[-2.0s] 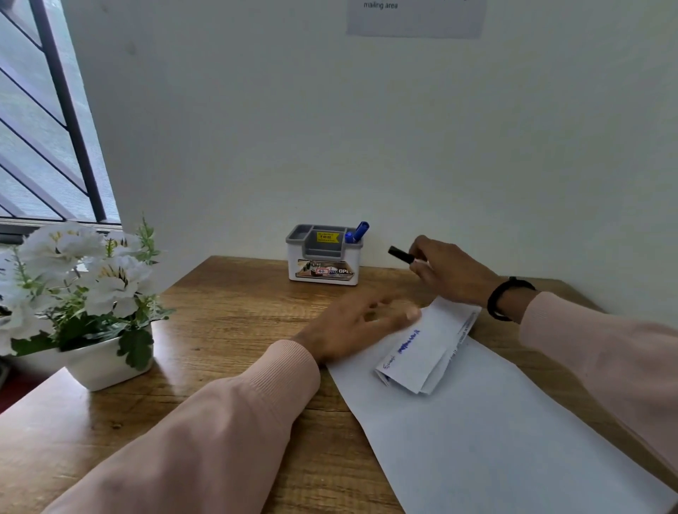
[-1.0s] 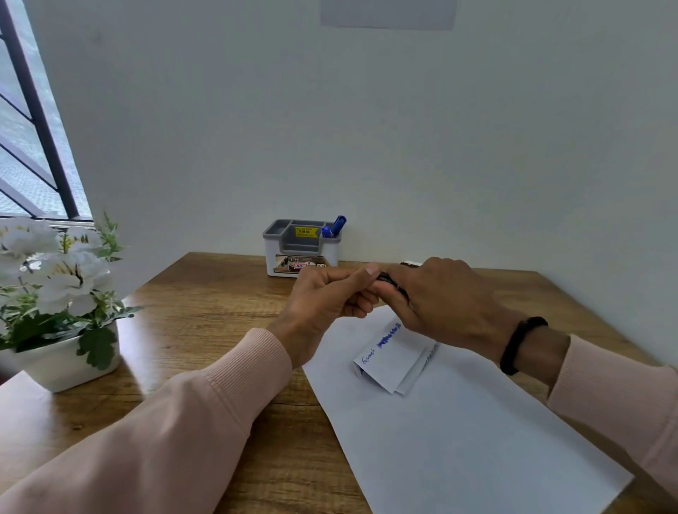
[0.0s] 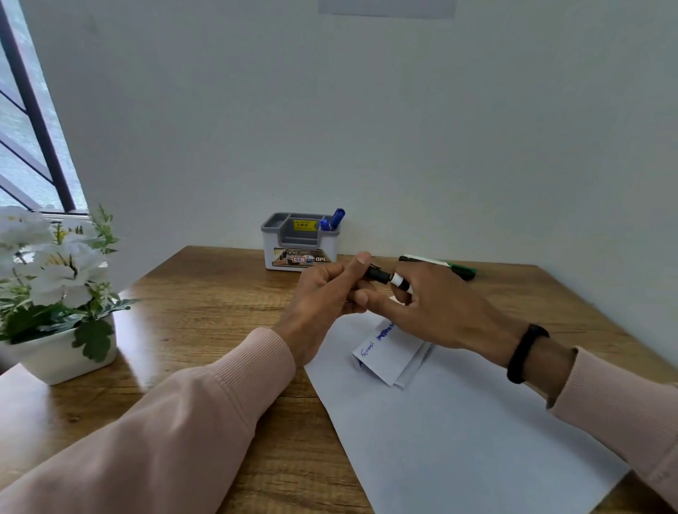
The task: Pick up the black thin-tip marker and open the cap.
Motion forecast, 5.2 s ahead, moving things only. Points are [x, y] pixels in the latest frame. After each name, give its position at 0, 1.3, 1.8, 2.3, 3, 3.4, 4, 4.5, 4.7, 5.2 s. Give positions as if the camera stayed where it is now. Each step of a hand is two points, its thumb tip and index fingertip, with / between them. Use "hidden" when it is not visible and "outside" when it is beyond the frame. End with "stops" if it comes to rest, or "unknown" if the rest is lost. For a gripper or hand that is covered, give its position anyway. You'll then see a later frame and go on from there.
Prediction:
white-barrel black thin-tip marker: [403, 284] [391, 286] [407, 295] [411, 292] hidden hidden hidden [375, 300] [379, 299] [407, 284]
black cap of thin-tip marker: [376, 274] [371, 278] [372, 285] [372, 278] hidden hidden [377, 294] [361, 296] [320, 276] [346, 277]
folded paper strip: [395, 350] [395, 350] [395, 350] [395, 350] [395, 350] [395, 350] [382, 335] [377, 337] [379, 336] [392, 325]
large white paper sheet: [456, 415] [456, 415] [456, 415] [456, 415] [456, 415] [456, 415] [433, 409] [435, 416] [434, 419] [449, 403]
left hand: [365, 255]/[381, 274] [360, 260]/[372, 279] [368, 263]/[362, 301] [379, 276]/[374, 282] [375, 284]/[362, 319] [377, 281]/[360, 316] [374, 279]/[359, 316] [363, 269]/[354, 309] [317, 265]/[327, 284] [351, 255]/[349, 296]
right hand: [360, 289]/[380, 292] [384, 288]/[381, 275] [381, 293]/[388, 293] [385, 288]/[395, 289] [378, 302]/[376, 302] [380, 296]/[372, 303] [379, 298]/[373, 295] [368, 299]/[369, 297] [377, 304]/[393, 302] [405, 284]/[397, 286]

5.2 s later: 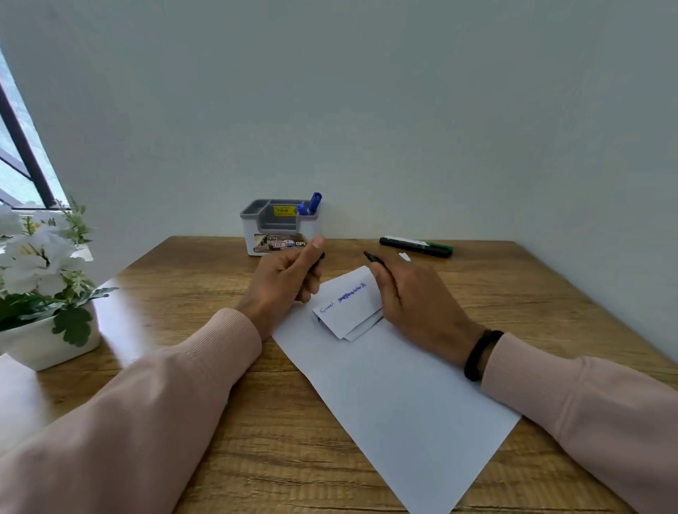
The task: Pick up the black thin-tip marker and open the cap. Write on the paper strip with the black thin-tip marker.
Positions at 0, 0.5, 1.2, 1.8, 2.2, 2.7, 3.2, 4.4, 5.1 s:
white-barrel black thin-tip marker: [379, 262] [429, 264] [422, 250] [411, 273] [413, 273] [412, 274] [413, 274] [413, 270] [415, 269]
folded paper strip: [354, 302] [354, 302] [371, 319] [361, 320] stops
left hand: [322, 236]/[323, 275] [319, 263]/[344, 270] [377, 329]/[370, 310] [382, 330]/[377, 292] stops
right hand: [377, 262]/[371, 265] [418, 232]/[406, 222] [384, 250]/[378, 263] [378, 293]/[383, 298] [380, 293]/[386, 299] [377, 292]/[388, 298] [377, 292]/[389, 300] [380, 288]/[393, 296] [383, 286]/[399, 293]

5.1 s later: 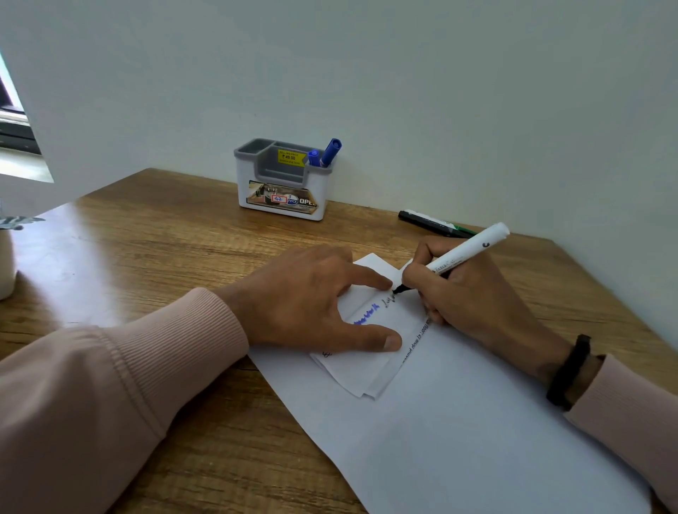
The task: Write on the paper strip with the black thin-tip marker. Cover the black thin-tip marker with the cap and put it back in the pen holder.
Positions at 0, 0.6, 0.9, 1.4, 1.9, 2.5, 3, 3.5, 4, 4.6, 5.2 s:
white-barrel black thin-tip marker: [452, 259] [455, 253] [481, 242] [432, 272] [419, 293] [417, 296] [418, 281] [409, 276] [401, 264] [292, 137] [258, 136]
black cap of thin-tip marker: hidden hidden hidden [324, 241] [345, 237] [330, 245] [360, 244] [362, 239] [361, 212] [301, 72] [256, 117]
left hand: [398, 334]/[398, 278] [398, 334]/[398, 278] [397, 337]/[397, 279] [336, 239]/[350, 212] [347, 212]/[361, 204] [354, 254]/[364, 226] [350, 246]/[358, 196] [347, 229]/[359, 224] [349, 196]/[349, 193] [235, 85]/[235, 67] [219, 176]/[223, 163]
right hand: [406, 273]/[424, 284] [410, 267]/[426, 280] [430, 235]/[436, 237] [425, 262]/[401, 228] [414, 276]/[380, 243] [416, 281]/[381, 254] [414, 265]/[380, 242] [407, 256]/[377, 234] [406, 268]/[409, 246] [279, 111]/[271, 22] [237, 116]/[233, 74]

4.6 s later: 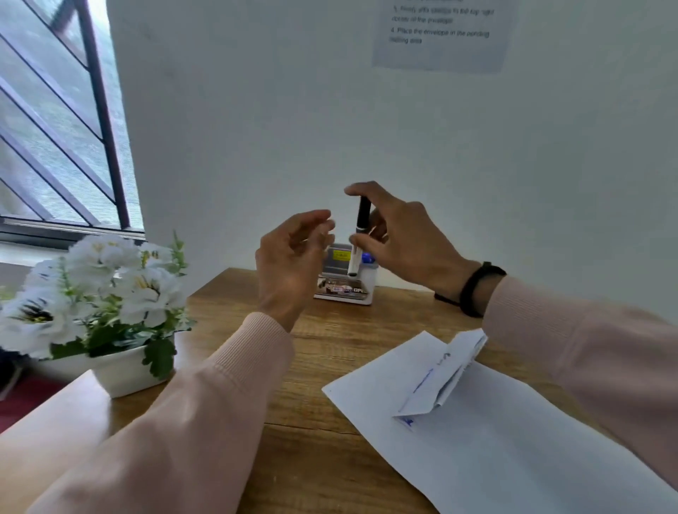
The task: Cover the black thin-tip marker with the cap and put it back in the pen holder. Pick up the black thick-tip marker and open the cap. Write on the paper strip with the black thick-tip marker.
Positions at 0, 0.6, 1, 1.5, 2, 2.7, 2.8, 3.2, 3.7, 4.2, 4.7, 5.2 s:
white-barrel black thin-tip marker: [357, 250] [325, 245] [318, 254] stops
black cap of thin-tip marker: [364, 211] [325, 234] [319, 244] stops
all-black thick-tip marker: [453, 302] [453, 302] [453, 302] [476, 307] [470, 305] [457, 349] [454, 352] [465, 309] [476, 321] [450, 334] [447, 334] [476, 337]
black cap of thick-tip marker: [441, 298] [441, 298] [441, 298] [444, 297] [439, 293] [419, 335] [413, 334] [444, 301] [450, 313] [440, 319] [429, 325] hidden
folded paper strip: [443, 374] [443, 374] [443, 374] [443, 374] [472, 391] [485, 402] [485, 402] [485, 402] [485, 402] [485, 402] [485, 402] [462, 381]
left hand: [325, 226]/[324, 213] [298, 277]/[299, 267] [322, 279]/[324, 271] [443, 347]/[436, 320] [467, 413]/[465, 366] [469, 412]/[464, 365] [469, 414]/[464, 367] [467, 413]/[463, 366] [466, 410]/[462, 363] [439, 322]/[445, 328] [427, 316]/[435, 327] [456, 365]/[443, 358]
right hand: [351, 237]/[347, 187] [314, 236]/[310, 208] [403, 217]/[403, 215] [491, 317]/[491, 309] [483, 310]/[482, 299] [422, 315]/[428, 320] [419, 332]/[431, 335] [459, 308]/[457, 304] [458, 316]/[466, 317] [441, 331]/[434, 346] [431, 330]/[453, 359] [476, 323]/[466, 321]

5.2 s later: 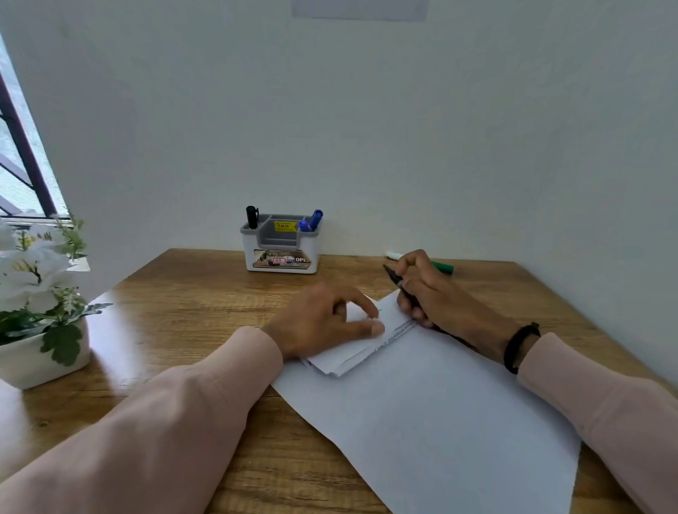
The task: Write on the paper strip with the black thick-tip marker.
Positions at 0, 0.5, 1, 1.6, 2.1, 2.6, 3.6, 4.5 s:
all-black thick-tip marker: [408, 294] [435, 277] [416, 279] [416, 280] [418, 279] [419, 277] [419, 277] [412, 276]
folded paper strip: [366, 334] [365, 354] [368, 360] stops
left hand: [381, 321]/[373, 316] [398, 339]/[380, 318] [394, 333]/[369, 319] [396, 335]/[371, 321] [396, 334]/[371, 321] [396, 334]/[379, 316] [396, 333]/[381, 314] [331, 280]/[346, 267]
right hand: [408, 280]/[398, 280] [400, 263]/[387, 271] [388, 300]/[393, 307] [389, 300]/[395, 308] [390, 299]/[398, 308] [391, 298]/[398, 307] [391, 296]/[400, 304] [391, 256]/[372, 270]

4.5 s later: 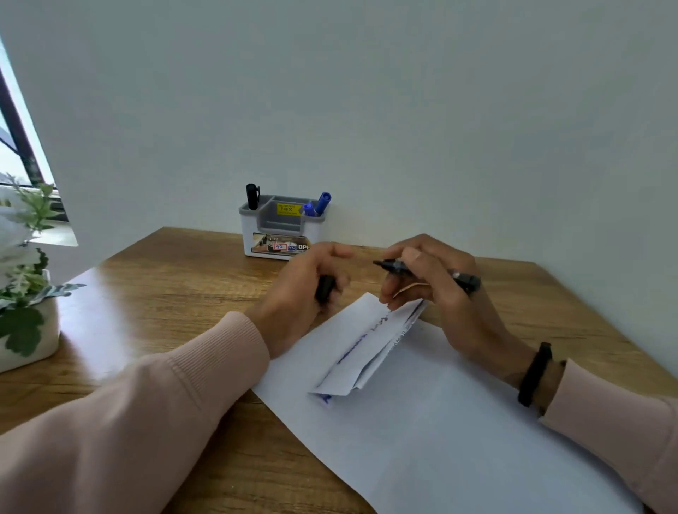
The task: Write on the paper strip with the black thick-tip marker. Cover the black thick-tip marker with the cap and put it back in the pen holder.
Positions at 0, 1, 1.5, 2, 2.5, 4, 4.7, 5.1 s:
all-black thick-tip marker: [432, 273] [384, 324] [388, 311] [381, 312] [353, 300] [270, 162] [248, 202] [248, 202]
black cap of thick-tip marker: [324, 288] [338, 280] [359, 272] [358, 277] [338, 269] [288, 136] [251, 194] [251, 194]
folded paper strip: [369, 346] [369, 346] [369, 346] [369, 346] [369, 346] [375, 368] [362, 342] [381, 343]
left hand: [337, 272]/[355, 258] [340, 259]/[346, 261] [347, 265]/[359, 263] [344, 271]/[361, 266] [331, 256]/[335, 250] [375, 366]/[386, 318] [360, 319]/[380, 299] [379, 336]/[388, 310]
right hand: [409, 249]/[386, 263] [360, 319]/[359, 297] [359, 306]/[377, 295] [356, 296]/[373, 292] [339, 326]/[349, 291] [283, 151]/[289, 132] [269, 156]/[272, 147] [419, 222]/[420, 232]

